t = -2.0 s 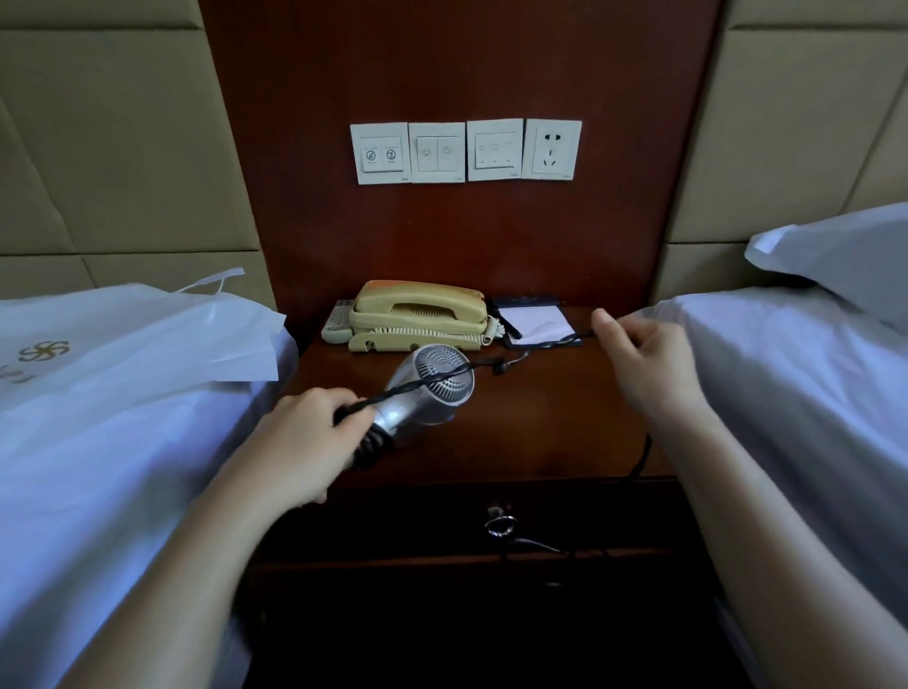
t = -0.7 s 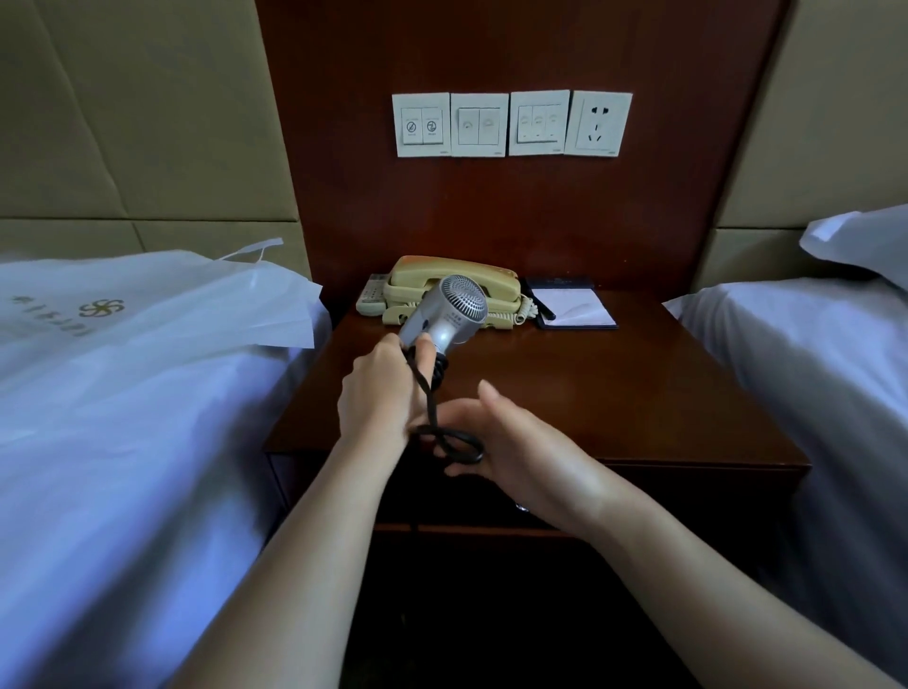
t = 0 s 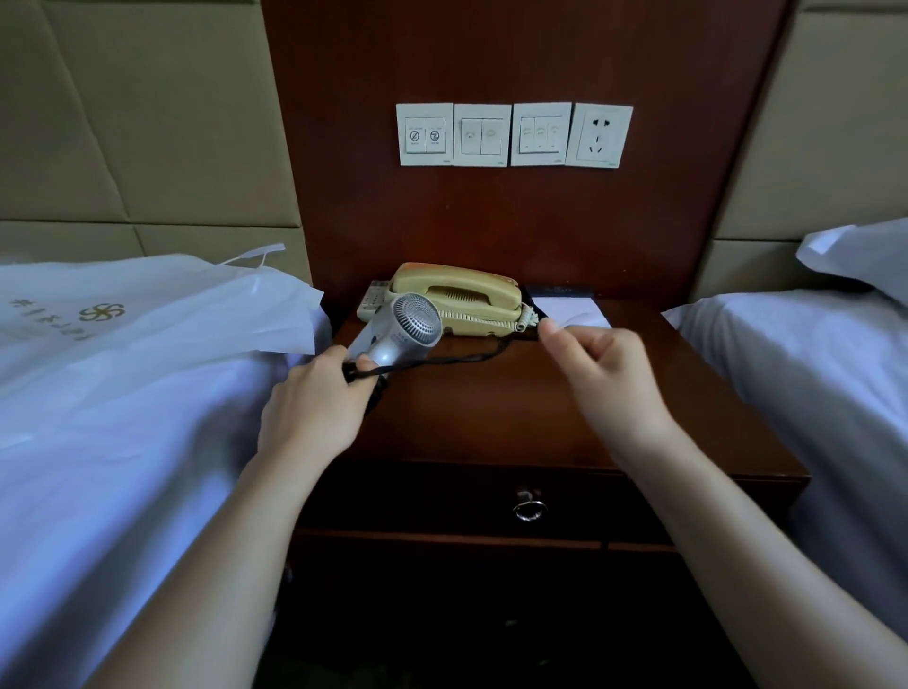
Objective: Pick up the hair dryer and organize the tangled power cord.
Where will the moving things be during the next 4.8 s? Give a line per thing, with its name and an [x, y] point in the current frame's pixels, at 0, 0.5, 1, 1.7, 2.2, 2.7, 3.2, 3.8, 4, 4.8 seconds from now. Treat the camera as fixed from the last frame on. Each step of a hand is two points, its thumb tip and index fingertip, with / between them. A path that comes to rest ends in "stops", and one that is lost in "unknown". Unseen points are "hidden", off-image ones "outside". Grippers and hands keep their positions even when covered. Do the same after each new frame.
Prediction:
silver hair dryer with black cord: [383, 345] [462, 433] [401, 324] [397, 344] [455, 377] [488, 377] [511, 392] [422, 310] [425, 326] [519, 434]
left hand: [367, 356]/[357, 371] [429, 398]/[419, 427] [399, 341]/[427, 378] [391, 344]/[381, 324] [483, 371]/[450, 396] [456, 365]/[454, 399] [431, 370]/[456, 411] [379, 341]/[416, 365] [381, 348]/[408, 378] [484, 390]/[500, 430]
right hand: [540, 319]/[590, 370] [579, 289]/[626, 337] [546, 362]/[599, 393] [472, 376]/[527, 410] [444, 321]/[464, 366] [511, 326]/[554, 364] [574, 332]/[607, 378] [502, 404]/[534, 449] [472, 422]/[487, 465] [466, 369]/[512, 375]

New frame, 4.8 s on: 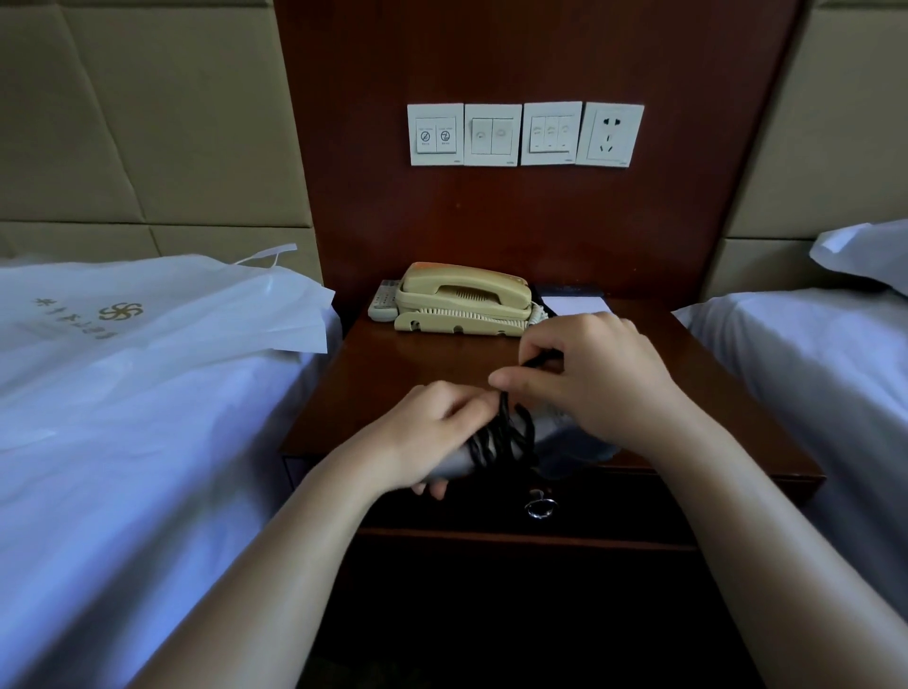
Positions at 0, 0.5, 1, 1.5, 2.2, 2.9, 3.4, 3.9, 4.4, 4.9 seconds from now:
silver hair dryer with black cord: [533, 432] [555, 461] [521, 411] [412, 308] [417, 332] [512, 400] [507, 446] [485, 321] [411, 340] [435, 353]
left hand: [498, 388]/[515, 428] [529, 430]/[513, 450] [476, 384]/[474, 436] [367, 307]/[408, 352] [426, 390]/[406, 334] [482, 378]/[487, 385] [457, 398]/[449, 454] [418, 339]/[450, 364] [349, 337]/[380, 383] [383, 351]/[402, 390]
right hand: [482, 367]/[526, 374] [486, 377]/[546, 386] [560, 395]/[570, 417] [498, 397]/[497, 445] [449, 391]/[461, 388] [477, 359]/[507, 361] [559, 332]/[598, 368] [542, 380]/[553, 416] [471, 412]/[515, 449] [433, 412]/[490, 440]

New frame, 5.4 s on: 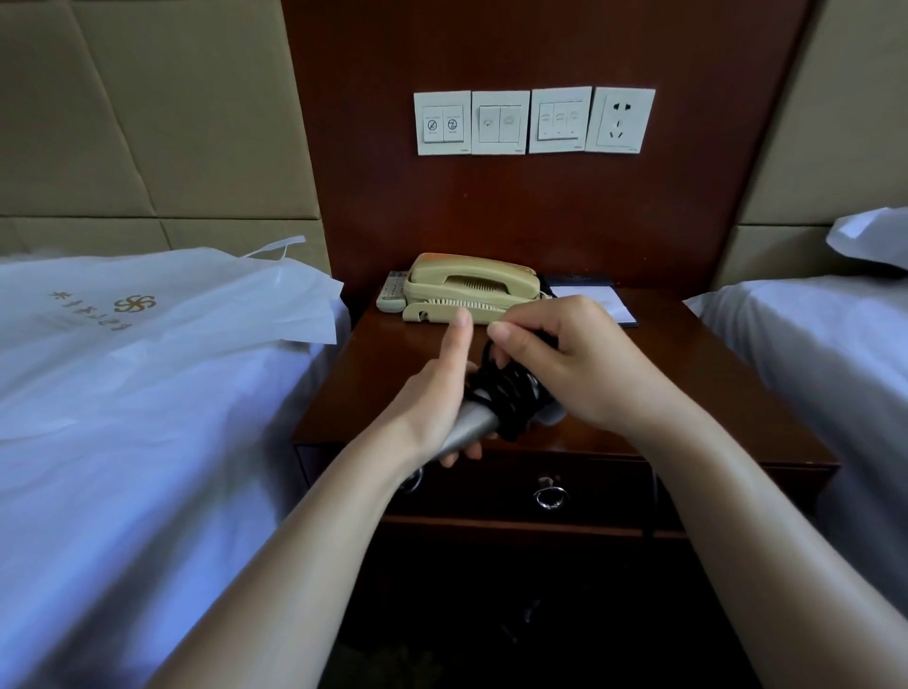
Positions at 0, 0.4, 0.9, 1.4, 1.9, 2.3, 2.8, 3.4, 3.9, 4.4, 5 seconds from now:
silver hair dryer with black cord: [514, 398] [557, 430] [592, 456] [540, 370] [413, 300] [387, 326] [365, 317] [442, 341] [498, 406] [527, 392] [578, 419]
left hand: [471, 316]/[510, 398] [558, 384]/[529, 440] [528, 405]/[508, 451] [468, 356]/[488, 387] [374, 346]/[419, 358] [381, 338]/[405, 361] [376, 330]/[381, 345] [456, 399]/[415, 355] [499, 373]/[496, 384] [468, 360]/[468, 391] [487, 377]/[503, 418]
right hand: [491, 319]/[503, 365] [489, 336]/[514, 368] [548, 347]/[584, 374] [599, 358]/[617, 380] [531, 386]/[553, 429] [499, 393]/[518, 421] [520, 374]/[513, 413] [476, 341]/[473, 358] [462, 341]/[464, 364] [561, 315]/[588, 346] unknown

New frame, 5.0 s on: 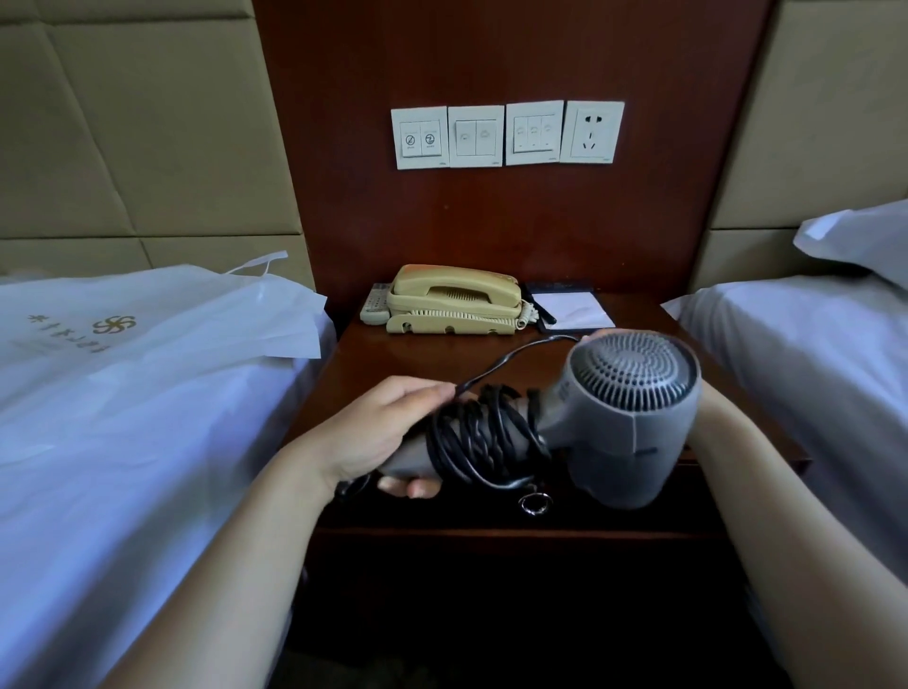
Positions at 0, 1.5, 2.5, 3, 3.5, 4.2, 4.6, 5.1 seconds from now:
silver hair dryer with black cord: [553, 426] [535, 474] [458, 308] [477, 333] [474, 361] [477, 376] [474, 374] [466, 341]
left hand: [464, 388]/[481, 427] [461, 423]/[464, 472] [437, 352]/[467, 379] [459, 362]/[488, 399] [463, 376]/[474, 389] [497, 361]/[493, 380] [460, 364]/[494, 384] [454, 329]/[486, 353]

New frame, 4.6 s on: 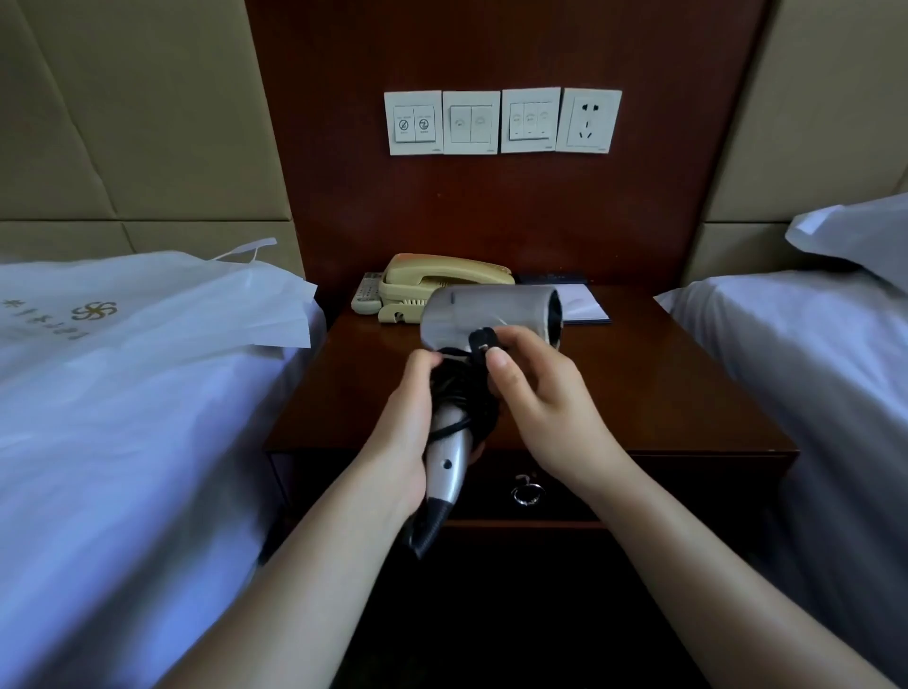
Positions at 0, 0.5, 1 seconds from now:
silver hair dryer with black cord: [468, 364] [461, 330] [462, 362]
left hand: [454, 354]/[489, 374] [448, 318]/[481, 343] [451, 383]/[475, 381]
right hand: [488, 348]/[474, 344] [483, 366]/[484, 354] [488, 364]/[465, 346]

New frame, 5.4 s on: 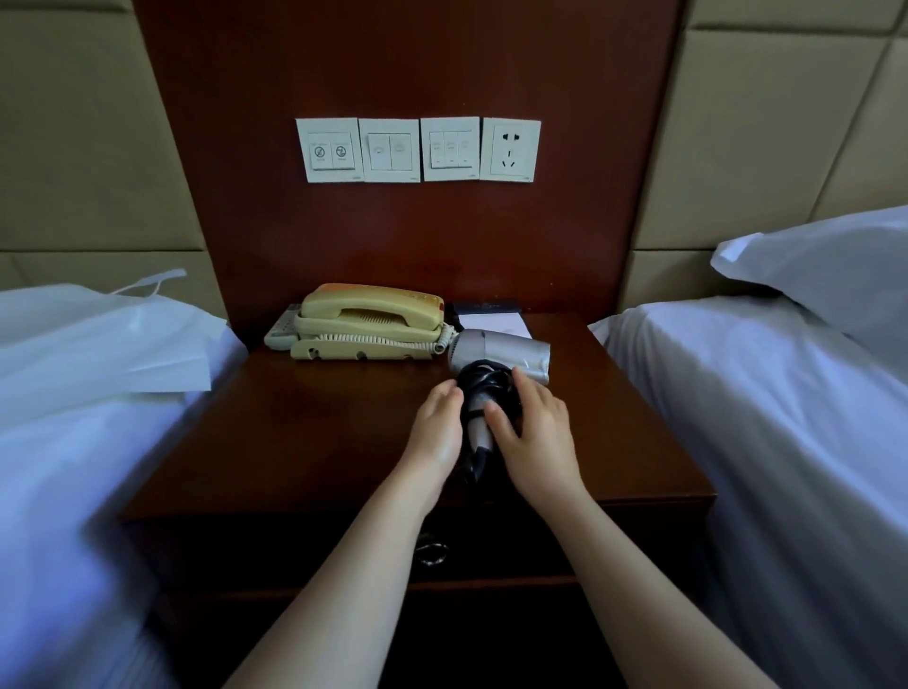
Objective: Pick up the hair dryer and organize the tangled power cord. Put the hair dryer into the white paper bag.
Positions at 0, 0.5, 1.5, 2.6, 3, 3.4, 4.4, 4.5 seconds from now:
white bag with gold logo: [88, 352] [88, 352] outside outside outside [95, 258] [210, 342] [202, 347]
left hand: [452, 392]/[462, 384] [371, 458]/[372, 476] outside [234, 540]/[130, 550] [194, 503]/[156, 518] outside [123, 396]/[139, 395] [173, 399]/[180, 378]
right hand: [489, 401]/[515, 365] [416, 422]/[410, 422] [230, 446]/[217, 462] [277, 391]/[305, 397] [316, 357]/[303, 355] [312, 185]/[321, 172] [411, 329]/[426, 318] [413, 348]/[409, 345]

